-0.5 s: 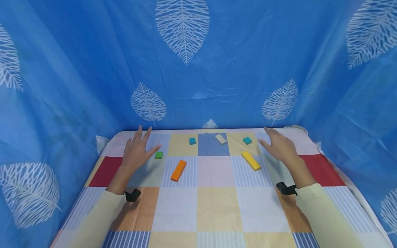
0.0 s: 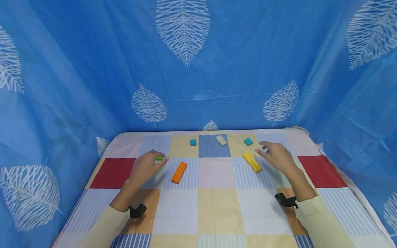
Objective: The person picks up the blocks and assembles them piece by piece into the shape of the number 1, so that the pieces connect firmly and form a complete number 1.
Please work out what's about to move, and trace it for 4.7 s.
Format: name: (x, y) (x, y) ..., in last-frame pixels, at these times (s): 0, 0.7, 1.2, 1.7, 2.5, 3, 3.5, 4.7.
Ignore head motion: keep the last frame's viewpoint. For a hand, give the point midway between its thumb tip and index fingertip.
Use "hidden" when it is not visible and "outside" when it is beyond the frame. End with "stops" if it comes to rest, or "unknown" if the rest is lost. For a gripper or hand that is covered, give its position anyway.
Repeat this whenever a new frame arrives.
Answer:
long orange block: (179, 172) (179, 172) (180, 172) (180, 172) (187, 174) (200, 182) (212, 189) (220, 194)
long yellow block: (252, 162) (252, 162) (252, 162) (251, 161) (248, 159) (242, 160) (237, 164) (229, 169)
left hand: (167, 159) (177, 176) (179, 181) (176, 180) (183, 181) (195, 188) (207, 194) (215, 198)
right hand: (260, 148) (255, 161) (255, 165) (257, 168) (254, 164) (248, 166) (242, 170) (234, 175)

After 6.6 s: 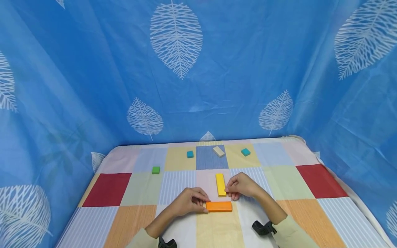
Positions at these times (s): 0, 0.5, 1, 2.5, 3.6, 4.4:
right hand: (227, 191) (226, 175) (223, 176) (221, 180) stops

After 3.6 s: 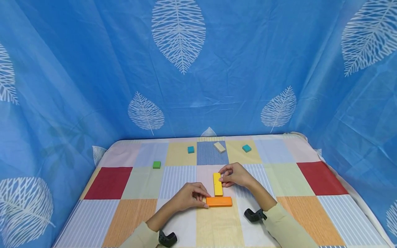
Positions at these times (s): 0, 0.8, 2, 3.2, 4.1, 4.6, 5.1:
right hand: (220, 177) (220, 178) (220, 178) (224, 163) (224, 147) stops

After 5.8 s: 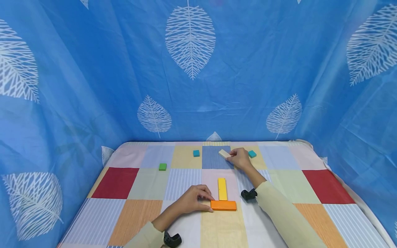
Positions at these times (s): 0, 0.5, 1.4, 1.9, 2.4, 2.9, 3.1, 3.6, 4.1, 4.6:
cream rectangular block: (225, 154) (225, 159) (227, 166) (227, 168) (227, 168) (225, 169) (225, 168) (224, 169) stops
right hand: (230, 157) (231, 162) (232, 170) (231, 170) (231, 167) (227, 166) (226, 166) (225, 167) stops

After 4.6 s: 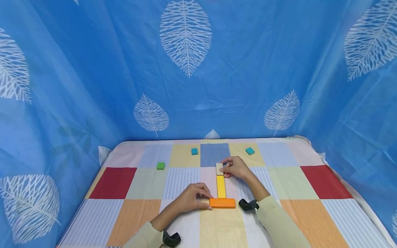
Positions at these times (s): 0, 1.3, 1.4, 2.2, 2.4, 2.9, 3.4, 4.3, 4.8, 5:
right hand: (222, 167) (222, 168) (222, 168) (222, 168) (222, 168) (222, 168) (223, 163) (243, 146) (252, 148) (254, 148)

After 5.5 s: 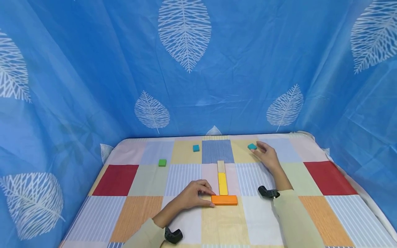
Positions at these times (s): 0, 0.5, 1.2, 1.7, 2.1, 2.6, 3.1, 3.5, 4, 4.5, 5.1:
small teal square block: (252, 147) (252, 147) (252, 147) (252, 147) (252, 147) (252, 146) (250, 146) (244, 147) (235, 150) (226, 153) (224, 154)
right hand: (257, 146) (258, 145) (254, 146) (253, 147) (253, 147) (254, 146) (252, 146) (247, 147) (236, 150) (227, 153) (226, 154)

